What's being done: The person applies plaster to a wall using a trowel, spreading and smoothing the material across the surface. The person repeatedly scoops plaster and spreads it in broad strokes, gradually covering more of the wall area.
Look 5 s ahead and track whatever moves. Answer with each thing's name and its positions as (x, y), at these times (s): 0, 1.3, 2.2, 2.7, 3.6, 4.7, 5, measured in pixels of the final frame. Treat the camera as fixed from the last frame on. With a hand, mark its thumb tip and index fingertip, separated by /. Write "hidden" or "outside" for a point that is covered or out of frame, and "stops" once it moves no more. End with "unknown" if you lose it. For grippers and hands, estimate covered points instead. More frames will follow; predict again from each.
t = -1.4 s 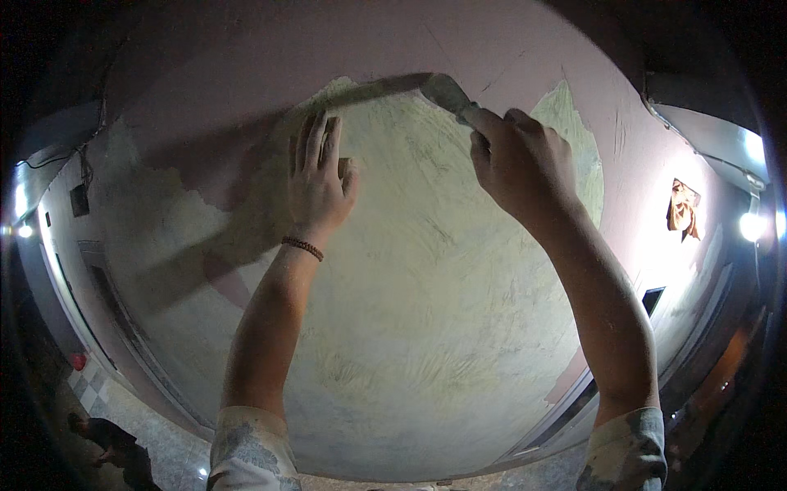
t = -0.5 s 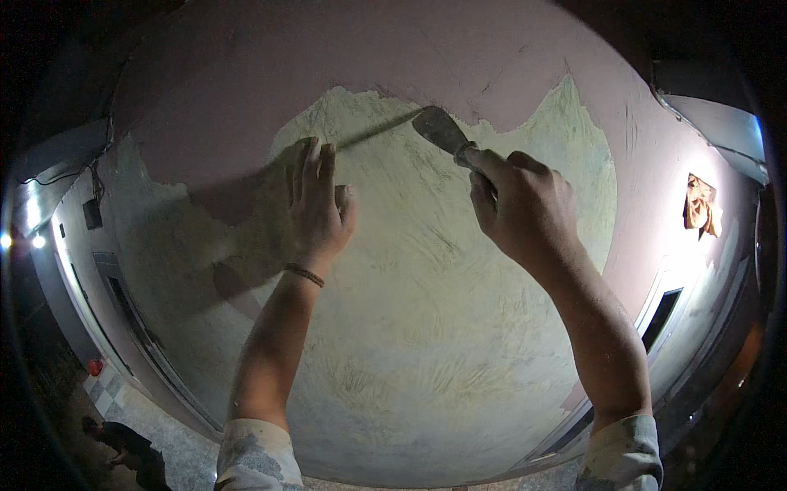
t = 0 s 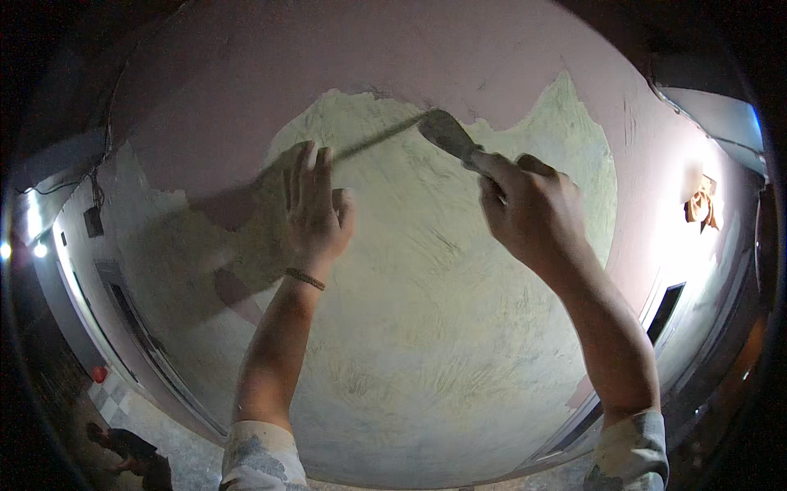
metal putty knife: (467, 151) (573, 113) (581, 96) (579, 100) (584, 101) (573, 109) (585, 98)
left hand: (342, 189)/(324, 147) (550, 156)/(572, 110) (585, 126)/(597, 113) (580, 135)/(592, 119) (576, 117)/(591, 104) (583, 140)/(589, 112) (607, 130)/(597, 102)
right hand: (484, 174)/(477, 155) (575, 152)/(575, 152) (588, 133)/(585, 137) (585, 144)/(581, 140) (581, 139)/(579, 136) (573, 149)/(570, 143) (581, 132)/(578, 133)

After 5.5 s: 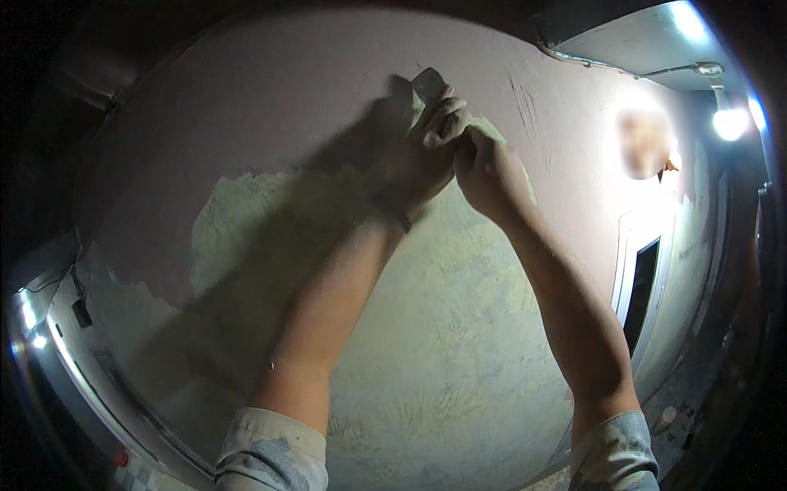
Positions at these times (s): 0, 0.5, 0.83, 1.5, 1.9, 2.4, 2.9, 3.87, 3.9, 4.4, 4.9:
metal putty knife: (445, 108) (446, 111) (445, 128) (438, 142) (432, 149) (435, 145) (414, 187) (419, 218) (437, 225) (529, 448) (520, 390)
left hand: (457, 137)/(462, 113) (450, 148)/(458, 120) (455, 157)/(462, 126) (452, 170)/(453, 139) (448, 178)/(451, 153) (449, 178)/(454, 154) (440, 205)/(438, 184) (416, 254)/(428, 220) (417, 256)/(432, 220) (369, 175)/(354, 158) (362, 173)/(353, 170)
right hand: (459, 144)/(461, 141) (461, 152)/(462, 149) (460, 166)/(462, 161) (452, 183)/(453, 170) (449, 197)/(451, 179) (452, 193)/(454, 180) (434, 239)/(437, 221) (433, 266)/(442, 244) (443, 266)/(453, 245) (520, 462)/(530, 452) (522, 414)/(529, 401)

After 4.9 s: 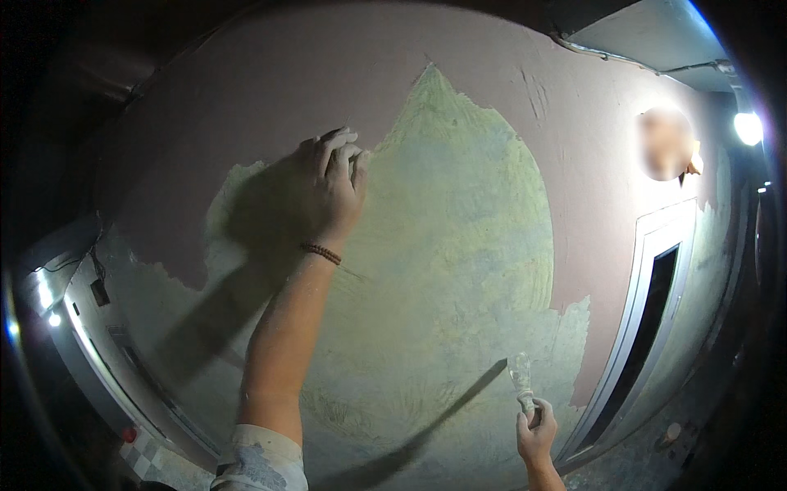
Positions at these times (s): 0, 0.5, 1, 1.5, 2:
metal putty knife: (524, 392) (449, 252) (394, 194) (463, 329) hidden
left hand: (365, 154)/(356, 151) (337, 151)/(331, 130) (339, 160)/(335, 139) (379, 182)/(362, 139) (402, 350)/(398, 321)
right hand: (522, 417)/(531, 405) (467, 295)/(463, 262) (413, 226)/(408, 205) (476, 361)/(471, 336) unknown

